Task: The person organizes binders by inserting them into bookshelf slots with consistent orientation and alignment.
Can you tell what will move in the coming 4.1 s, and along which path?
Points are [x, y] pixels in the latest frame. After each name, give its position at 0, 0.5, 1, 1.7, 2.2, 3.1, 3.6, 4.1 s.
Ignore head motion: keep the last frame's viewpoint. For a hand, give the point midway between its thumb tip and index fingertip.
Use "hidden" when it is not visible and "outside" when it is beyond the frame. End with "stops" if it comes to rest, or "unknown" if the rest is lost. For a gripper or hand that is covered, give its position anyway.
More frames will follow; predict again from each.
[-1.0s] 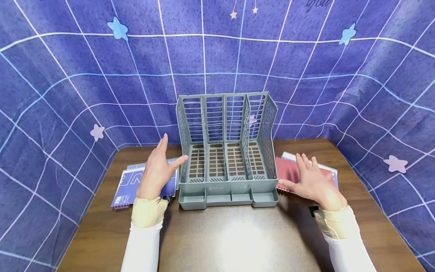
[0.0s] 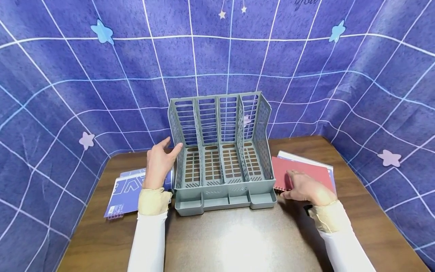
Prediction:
dark red spiral notebook: [303, 172] [303, 172] [303, 172] [301, 166] [303, 166] [297, 154] [296, 146] [292, 142]
right hand: [279, 188] [280, 194] [282, 192] [286, 189] [289, 185] [305, 166] [310, 155] [312, 149]

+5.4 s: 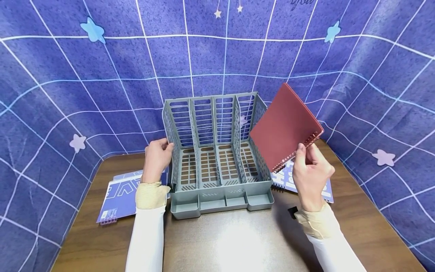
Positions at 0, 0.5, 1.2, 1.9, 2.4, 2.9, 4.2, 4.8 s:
dark red spiral notebook: [285, 128] [275, 133] [264, 145] stops
right hand: [296, 143] [283, 147] [270, 152] [268, 156] [266, 158] [271, 152] [285, 167] [285, 190]

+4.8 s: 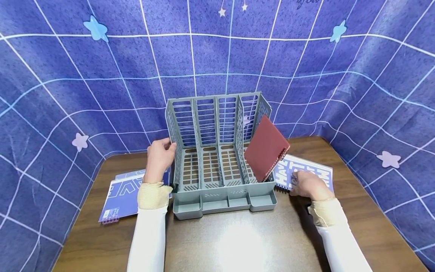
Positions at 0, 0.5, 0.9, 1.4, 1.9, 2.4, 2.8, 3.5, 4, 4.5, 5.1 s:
blue notebook with large white lettering and black rings: [303, 169] [304, 169] [305, 169] [303, 167] [304, 163] [315, 158] [320, 155] [348, 140] [357, 129] [331, 126] [302, 130]
right hand: [288, 191] [291, 190] [294, 186] [302, 179] [310, 173] [321, 161] [326, 157] [356, 158] [358, 147] [326, 147] [295, 148]

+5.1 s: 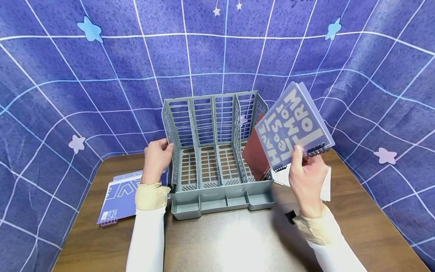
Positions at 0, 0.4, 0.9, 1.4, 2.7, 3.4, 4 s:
blue notebook with large white lettering and black rings: [292, 128] [276, 135] [270, 139] [264, 143] [258, 149] [259, 150] [262, 150]
right hand: [292, 147] [276, 151] [270, 155] [264, 158] [258, 159] [259, 165] [262, 165]

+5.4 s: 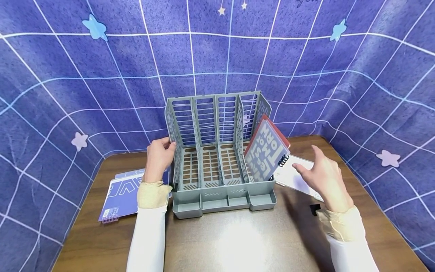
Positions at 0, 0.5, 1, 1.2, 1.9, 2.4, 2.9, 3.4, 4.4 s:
translucent white ring notebook: [296, 174] [296, 174] [296, 174] [296, 174] [306, 172] [306, 174] [308, 175] [312, 175] [295, 163]
right hand: [299, 155] [282, 166] [273, 182] [272, 181] [275, 184] [277, 185] [279, 181] [282, 175] [297, 163]

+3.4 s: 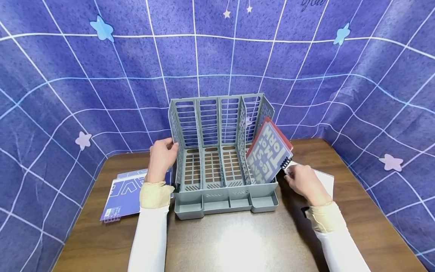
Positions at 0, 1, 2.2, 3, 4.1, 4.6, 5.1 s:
translucent white ring notebook: [317, 177] [301, 164] [316, 164] [346, 136] [312, 131] [294, 135] [282, 142]
right hand: [285, 177] [300, 166] [331, 150] [372, 150] [334, 151] [308, 147] [290, 149]

